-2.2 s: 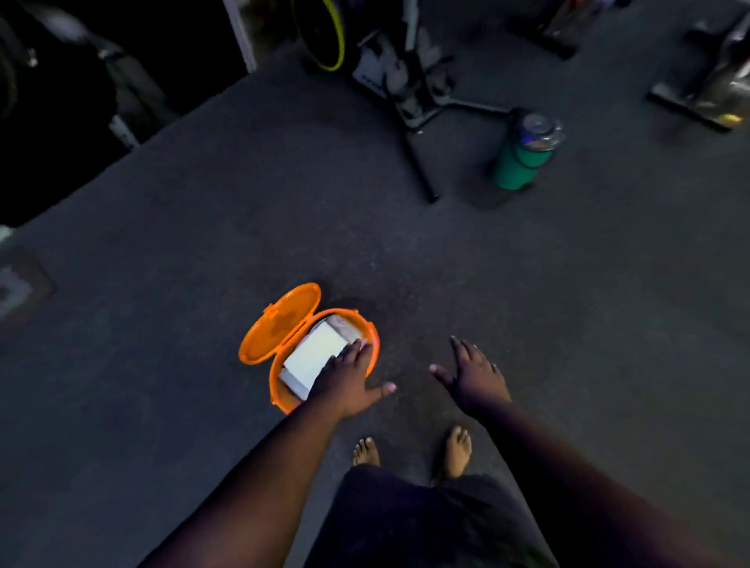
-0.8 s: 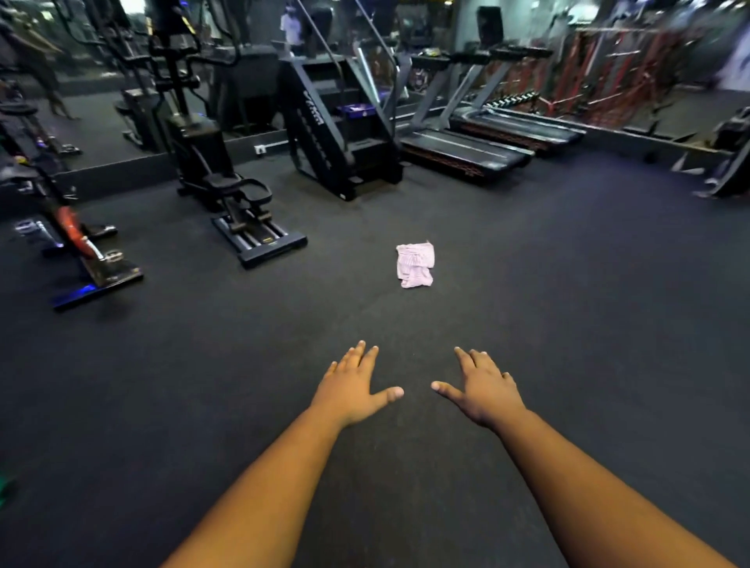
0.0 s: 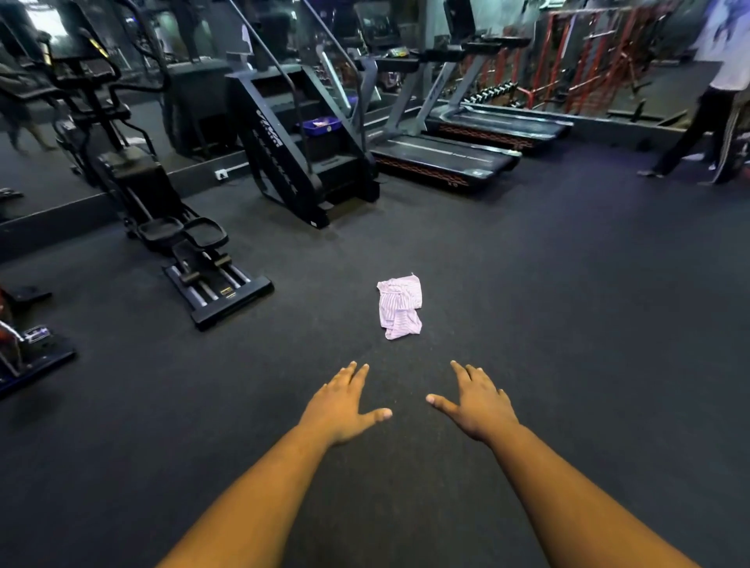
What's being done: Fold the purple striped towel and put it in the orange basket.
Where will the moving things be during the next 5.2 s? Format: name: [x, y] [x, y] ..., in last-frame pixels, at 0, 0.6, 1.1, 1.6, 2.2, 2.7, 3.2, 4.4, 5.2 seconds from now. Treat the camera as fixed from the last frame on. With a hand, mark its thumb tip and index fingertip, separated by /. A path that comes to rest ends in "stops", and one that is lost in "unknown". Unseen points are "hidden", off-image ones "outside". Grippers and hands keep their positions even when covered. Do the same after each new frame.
purple and white striped towel: [401, 307] [401, 307] [401, 307] [401, 307] [401, 307] [399, 300] [401, 258] [449, 270] [482, 418]
left hand: [390, 408]/[362, 361] [385, 281]/[368, 264] [383, 229]/[371, 229] [391, 246]/[380, 244] [391, 299]/[384, 297] [389, 309]/[384, 307] [387, 268]/[385, 267] [463, 251]/[494, 244] [546, 454]/[639, 514]
right hand: [428, 395]/[457, 359] [406, 276]/[426, 262] [404, 237]/[421, 233] [402, 247]/[414, 249] [404, 304]/[411, 303] [406, 318]/[409, 319] [404, 277]/[407, 274] [480, 278]/[478, 284] [528, 510]/[508, 519]

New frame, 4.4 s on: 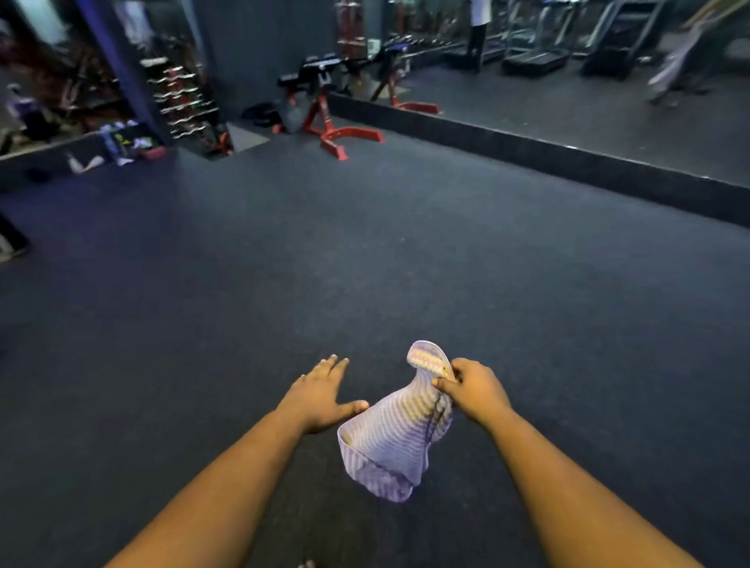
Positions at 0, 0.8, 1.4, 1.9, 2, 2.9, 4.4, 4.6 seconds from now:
purple and white striped towel: [396, 433] [709, 410] outside outside outside outside outside outside
left hand: [366, 402]/[345, 354] [711, 357]/[713, 314] outside outside outside outside outside outside
right hand: [436, 384]/[455, 389] outside outside outside outside outside unknown

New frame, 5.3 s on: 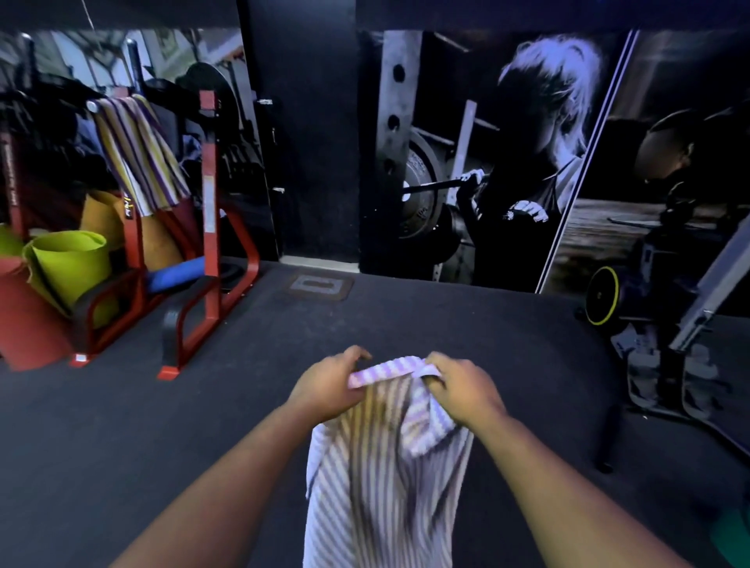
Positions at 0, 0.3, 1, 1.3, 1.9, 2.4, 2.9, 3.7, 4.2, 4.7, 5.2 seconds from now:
purple and white striped towel: [384, 468] [401, 453] [420, 454] [427, 462] [429, 453] [430, 443] [425, 443] [427, 406] [424, 397] [414, 390] [443, 373]
left hand: [355, 391]/[360, 372] [306, 393]/[314, 386] [336, 381]/[337, 393] [397, 388]/[396, 374] [393, 364]/[405, 374] [415, 363]/[421, 377] [427, 371]/[431, 371] [396, 285]/[408, 288] [336, 297]/[345, 296] [396, 320]/[384, 297] [415, 288]/[418, 281]
right hand: [430, 380]/[429, 369] [481, 362]/[492, 375] [489, 370]/[497, 377] [458, 370]/[465, 379] [453, 358]/[450, 363] [427, 363]/[435, 375] [427, 378]/[421, 376] [420, 393]/[427, 390] [474, 352]/[495, 355] [522, 326]/[534, 329] [458, 338]/[464, 326]

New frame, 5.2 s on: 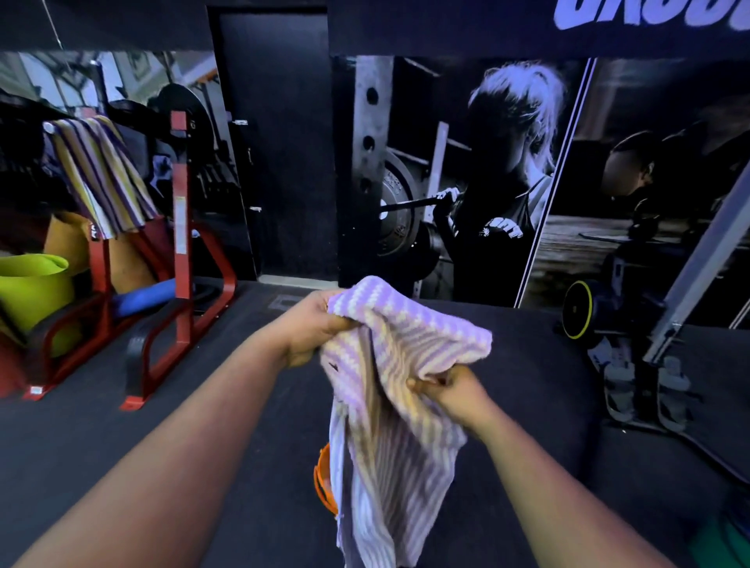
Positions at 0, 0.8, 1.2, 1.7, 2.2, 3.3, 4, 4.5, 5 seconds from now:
purple and white striped towel: [396, 410] [377, 431] [373, 436] [365, 445] [383, 390] [393, 431] [361, 428] [370, 446] [379, 462]
left hand: [363, 319]/[367, 311] [345, 295]/[362, 314] [365, 407]/[376, 417] [359, 371]/[352, 387] [361, 395]/[360, 391] [341, 358]/[343, 367] [336, 359]/[332, 371] [321, 343]/[327, 355] [315, 346]/[293, 357]
right hand: [413, 370]/[420, 356] [411, 414]/[403, 417] [424, 335]/[425, 335] [426, 384]/[421, 378] [441, 341]/[428, 347] [433, 389]/[431, 401] [449, 383]/[441, 373] [436, 382]/[431, 385] [456, 363]/[464, 351]

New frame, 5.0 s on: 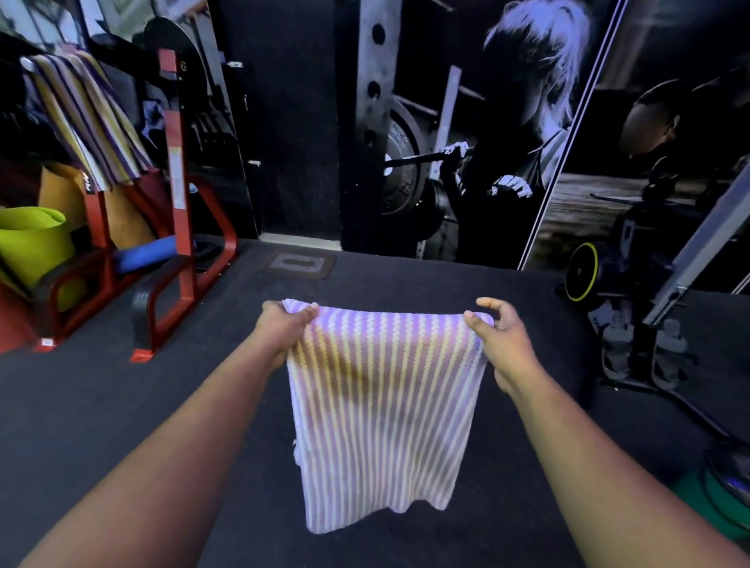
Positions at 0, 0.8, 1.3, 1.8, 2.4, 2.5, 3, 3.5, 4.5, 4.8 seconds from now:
purple and white striped towel: [384, 410] [379, 392] [378, 343] [390, 342] [353, 375] [348, 384] [352, 374] [348, 362] [365, 363] [367, 358]
left hand: [320, 298]/[298, 310] [314, 306]/[310, 298] [313, 245]/[297, 231] [327, 313]/[326, 307] [311, 351]/[310, 353] [306, 344]/[307, 351] [280, 327]/[271, 325] [283, 312]/[278, 296] [319, 344]/[332, 342] [328, 343]/[338, 340]
right hand: [463, 317]/[472, 305] [467, 340]/[470, 334] [448, 336]/[449, 325] [470, 263]/[448, 273] [436, 339]/[431, 330] [421, 374]/[421, 363] [412, 329]/[437, 305] [420, 311]/[416, 299] [406, 347]/[401, 345] [405, 350]/[400, 346]

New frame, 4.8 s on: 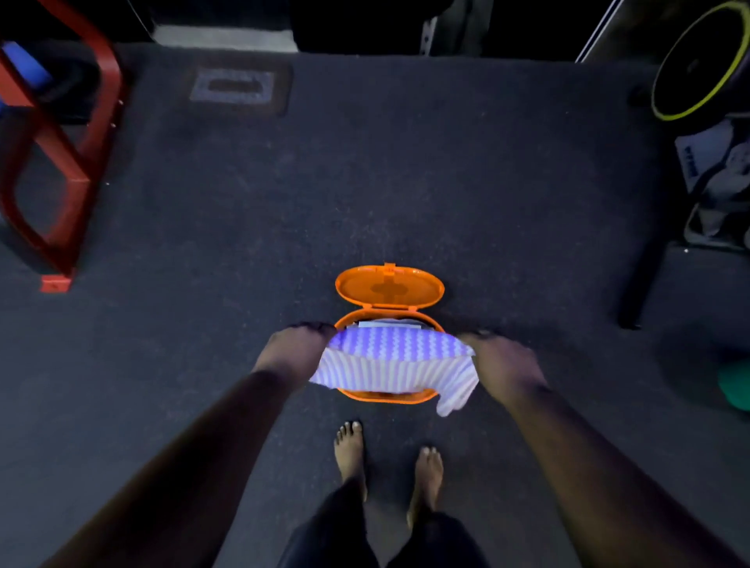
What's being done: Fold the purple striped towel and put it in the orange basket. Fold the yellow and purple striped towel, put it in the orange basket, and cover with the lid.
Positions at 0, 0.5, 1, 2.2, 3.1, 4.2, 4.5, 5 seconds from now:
purple and white striped towel: [394, 363] [388, 350] [390, 336] [389, 344] [391, 329] hidden hidden hidden
right hand: [467, 353]/[455, 336] [446, 381]/[432, 370] [440, 331]/[438, 321] [395, 350]/[404, 327] [402, 351]/[417, 324] outside outside outside

